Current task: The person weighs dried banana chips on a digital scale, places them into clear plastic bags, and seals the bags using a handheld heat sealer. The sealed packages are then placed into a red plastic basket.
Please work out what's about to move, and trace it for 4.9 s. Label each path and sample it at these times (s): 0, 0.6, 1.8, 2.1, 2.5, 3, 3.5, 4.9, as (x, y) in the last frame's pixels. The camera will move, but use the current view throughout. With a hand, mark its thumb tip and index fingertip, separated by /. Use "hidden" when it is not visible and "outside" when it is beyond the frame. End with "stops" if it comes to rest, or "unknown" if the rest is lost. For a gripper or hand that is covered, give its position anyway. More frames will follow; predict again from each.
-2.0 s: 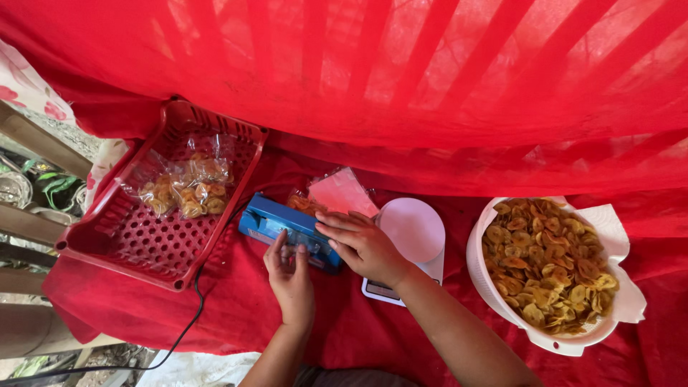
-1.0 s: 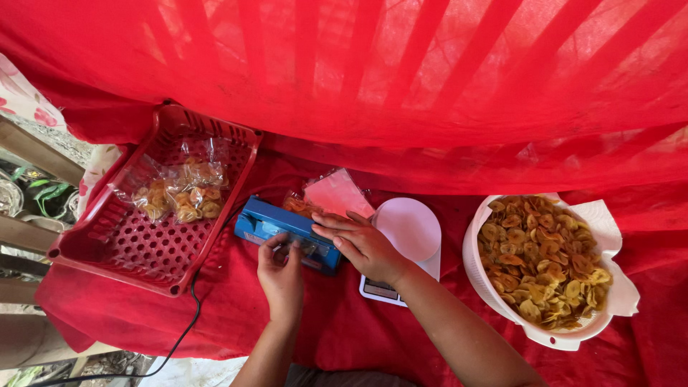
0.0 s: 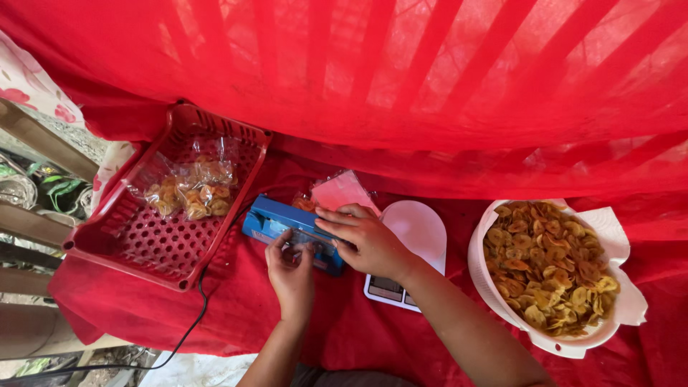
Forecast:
clear bag filled with banana chips: (303, 209) (302, 212) (305, 214) (305, 213) (305, 212) (304, 213) (304, 213) (434, 233)
left hand: (310, 245)/(291, 231) (311, 241)/(289, 225) (287, 238)/(293, 246) (295, 235)/(300, 245) (301, 234)/(304, 247) (304, 236)/(309, 245) (305, 238)/(311, 247) (430, 230)/(433, 223)
right hand: (336, 245)/(316, 222) (329, 236)/(307, 214) (330, 251)/(317, 228) (333, 247)/(317, 229) (340, 244)/(320, 229) (340, 244)/(319, 230) (337, 245)/(317, 227) (439, 237)/(431, 224)

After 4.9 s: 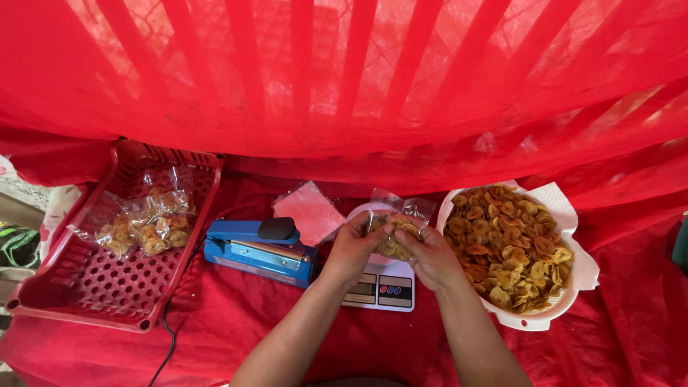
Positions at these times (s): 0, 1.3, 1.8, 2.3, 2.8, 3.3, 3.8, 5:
clear bag filled with banana chips: (396, 229) (160, 205) stops
small clear plastic bag: hidden (300, 212) (309, 207) (363, 229) (394, 230) (412, 247) (453, 233) (441, 215)
left hand: (389, 227)/(392, 219) (330, 271)/(338, 254) (323, 237)/(322, 232) (353, 245)/(354, 220) (392, 214)/(391, 220) (423, 231)/(407, 241) (437, 235)/(439, 230) (432, 205)/(441, 199)
right hand: (401, 232)/(392, 220) (328, 226)/(327, 222) (335, 234)/(323, 223) (368, 220)/(367, 213) (444, 209)/(456, 196) (418, 245)/(424, 231) (468, 236)/(461, 224) (451, 208)/(450, 201)

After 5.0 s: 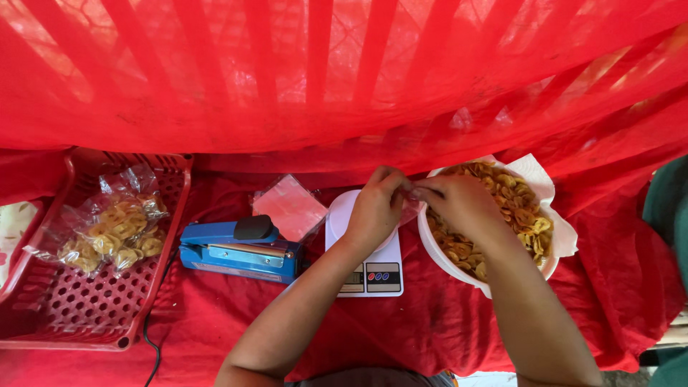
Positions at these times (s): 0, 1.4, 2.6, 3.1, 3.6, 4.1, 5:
left hand: (400, 193)/(408, 187) (413, 199)/(407, 178) (409, 200)/(407, 172) (419, 200)/(413, 176) (403, 200)/(402, 170) (411, 200)/(407, 173) (401, 198)/(398, 168)
right hand: (418, 195)/(417, 188) (421, 191)/(422, 184) (475, 206)/(486, 193) (420, 187)/(425, 182) (463, 195)/(475, 183) (468, 189)/(475, 179) (465, 201)/(474, 186)

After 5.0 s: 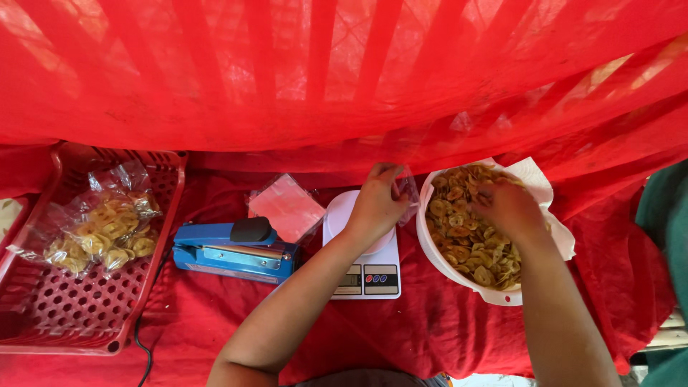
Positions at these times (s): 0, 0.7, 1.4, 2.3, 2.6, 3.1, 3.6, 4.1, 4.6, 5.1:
dried banana chip: hidden hidden hidden hidden hidden (502, 175) (407, 199) hidden hidden hidden
left hand: (405, 198)/(402, 168) (422, 206)/(416, 176) (396, 199)/(399, 167) (397, 210)/(399, 173) (402, 203)/(400, 170) (401, 210)/(403, 174) (408, 214)/(402, 180) (398, 207)/(395, 173) (400, 206)/(397, 170) (404, 210)/(403, 175)
right hand: (468, 203)/(477, 188) (460, 177)/(466, 171) (466, 185)/(472, 176) (446, 175)/(448, 165) (504, 181)/(512, 175) (504, 174)/(506, 171) (408, 191)/(411, 186) (405, 179)/(410, 173) (472, 189)/(478, 184) (410, 185)/(416, 182)

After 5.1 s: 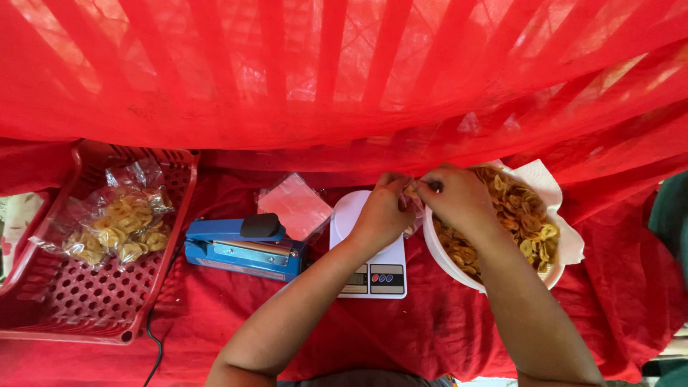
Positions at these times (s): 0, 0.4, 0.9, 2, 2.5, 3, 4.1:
left hand: (411, 212)/(410, 177) (406, 206)/(404, 171) (414, 210)/(407, 173) (410, 208)/(409, 172) (412, 209)/(406, 173) (402, 198)/(399, 167) (413, 205)/(410, 171)
right hand: (417, 186)/(423, 183) (496, 173)/(500, 173) (501, 184)/(501, 177) (507, 169)/(514, 167) (413, 180)/(415, 171) (484, 203)/(490, 197) (423, 177)/(425, 169)

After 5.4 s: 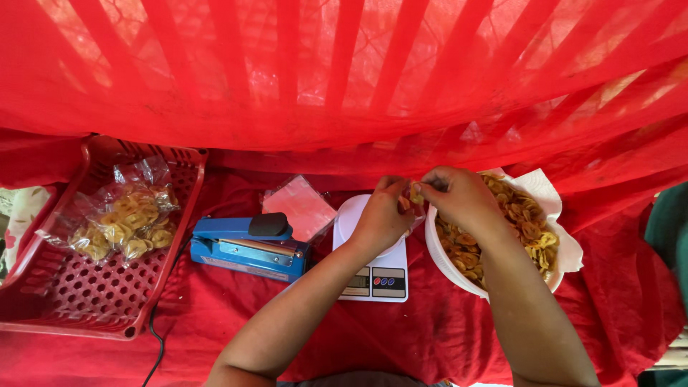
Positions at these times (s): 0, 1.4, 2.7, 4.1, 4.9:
left hand: (413, 215)/(411, 185) (419, 214)/(411, 177) (393, 188)/(398, 172) (399, 203)/(406, 178) (397, 203)/(403, 180)
right hand: (416, 187)/(421, 189) (489, 184)/(488, 173) (420, 203)/(419, 198) (471, 191)/(472, 184) (419, 187)/(418, 170)

